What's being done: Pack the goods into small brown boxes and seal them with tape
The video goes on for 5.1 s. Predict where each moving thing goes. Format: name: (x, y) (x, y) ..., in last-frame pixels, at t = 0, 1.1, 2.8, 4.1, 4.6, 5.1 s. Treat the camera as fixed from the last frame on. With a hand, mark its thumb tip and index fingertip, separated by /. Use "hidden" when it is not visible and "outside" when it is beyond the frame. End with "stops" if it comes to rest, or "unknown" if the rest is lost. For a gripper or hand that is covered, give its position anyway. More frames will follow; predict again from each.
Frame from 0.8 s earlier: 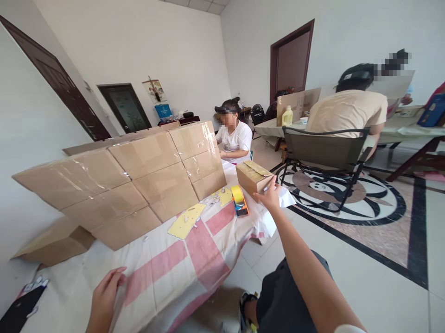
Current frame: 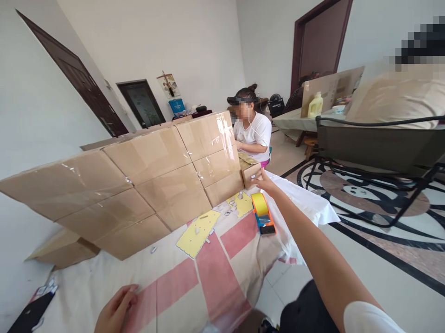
small brown cardboard box: (64, 250) (64, 250) (64, 250) (61, 225) (56, 219) (36, 244)
left hand: (134, 290)/(135, 293) (141, 286)/(142, 289) (83, 246)/(79, 240) (71, 255)/(72, 250) (72, 257)/(73, 251) (69, 257)/(73, 254)
right hand: (250, 179)/(261, 166) (233, 176)/(232, 178) (89, 250)/(86, 239) (62, 235)/(64, 215) (75, 201)/(67, 198) (42, 244)/(36, 244)

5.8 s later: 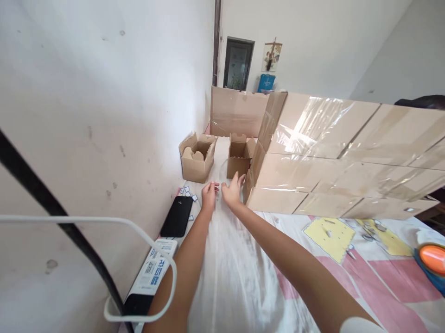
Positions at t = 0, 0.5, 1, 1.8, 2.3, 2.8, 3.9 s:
pink wet wipes pack: hidden hidden (252, 161) (249, 161) (250, 159) hidden (218, 172)
left hand: (214, 180)/(219, 185) (218, 184)/(223, 187) (222, 185)/(226, 190) (221, 185)/(226, 190) (220, 185)/(225, 189) (210, 183)/(215, 184) (190, 166)/(180, 164)
right hand: (226, 184)/(237, 173) (231, 188)/(234, 180) (234, 173)/(240, 165) (243, 168)/(246, 162) (248, 163)/(255, 159) unknown

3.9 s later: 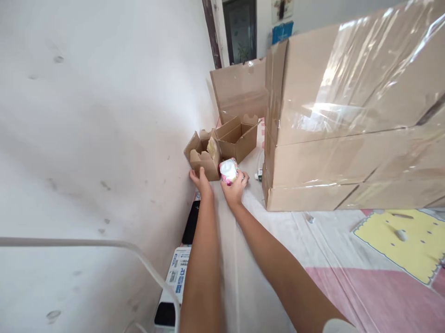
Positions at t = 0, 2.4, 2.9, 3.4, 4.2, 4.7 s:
small brown cardboard box: (204, 155) outside outside outside outside outside
pink wet wipes pack: (229, 170) outside outside hidden outside outside
left hand: (199, 169)/(190, 169) outside/(267, 327) (310, 286)/(302, 287) (310, 258)/(309, 260) outside outside
right hand: (225, 182)/(236, 171) outside outside unknown

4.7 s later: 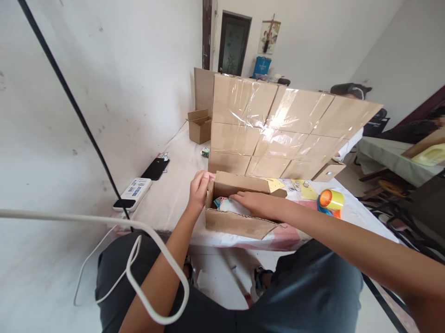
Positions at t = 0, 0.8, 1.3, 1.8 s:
small brown cardboard box: (243, 206) (241, 207) (240, 209) (241, 215)
left hand: (208, 173)/(215, 179) (211, 198)/(218, 187) (202, 210)/(213, 200) (212, 202)/(210, 185)
right hand: (246, 214)/(232, 202) (270, 205)/(264, 201) (269, 206)/(271, 188) (275, 206)/(269, 199)

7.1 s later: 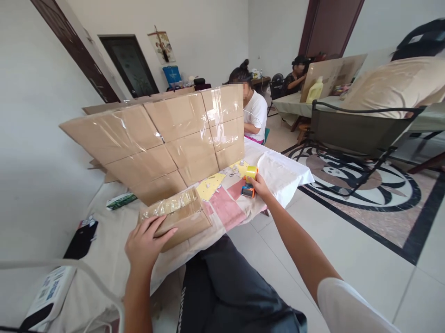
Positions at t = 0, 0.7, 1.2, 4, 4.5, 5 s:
tape dispenser with yellow roll: hidden (222, 211) (218, 213) hidden (221, 214) (226, 219)
strip of clear tape: hidden hidden hidden (221, 245) (222, 253) (223, 266)
left hand: (171, 224)/(163, 216) (178, 230)/(171, 219) (220, 229)/(219, 222) (225, 251)/(216, 257) (222, 266)/(214, 251) (221, 281)/(221, 276)

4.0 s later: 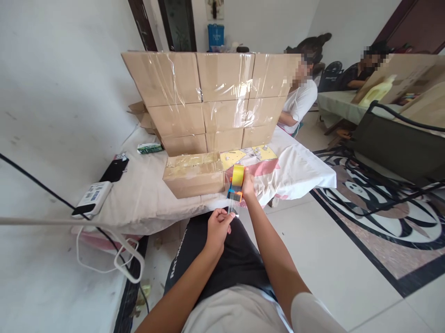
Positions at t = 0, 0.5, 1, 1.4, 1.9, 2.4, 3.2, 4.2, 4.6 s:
tape dispenser with yellow roll: hidden (247, 177) (254, 180) (253, 182) (250, 184) (300, 241) (255, 164) stops
strip of clear tape: (232, 207) (233, 213) (234, 220) (235, 222) (231, 221) (173, 222) (199, 212) (163, 165) (166, 155)
left hand: (236, 212)/(225, 216) (230, 222)/(224, 211) (228, 231)/(228, 229) (228, 238)/(228, 241) (225, 228)/(223, 234) (179, 223)/(177, 229) (191, 212)/(189, 216) (161, 173)/(164, 177) (156, 146)/(157, 152)

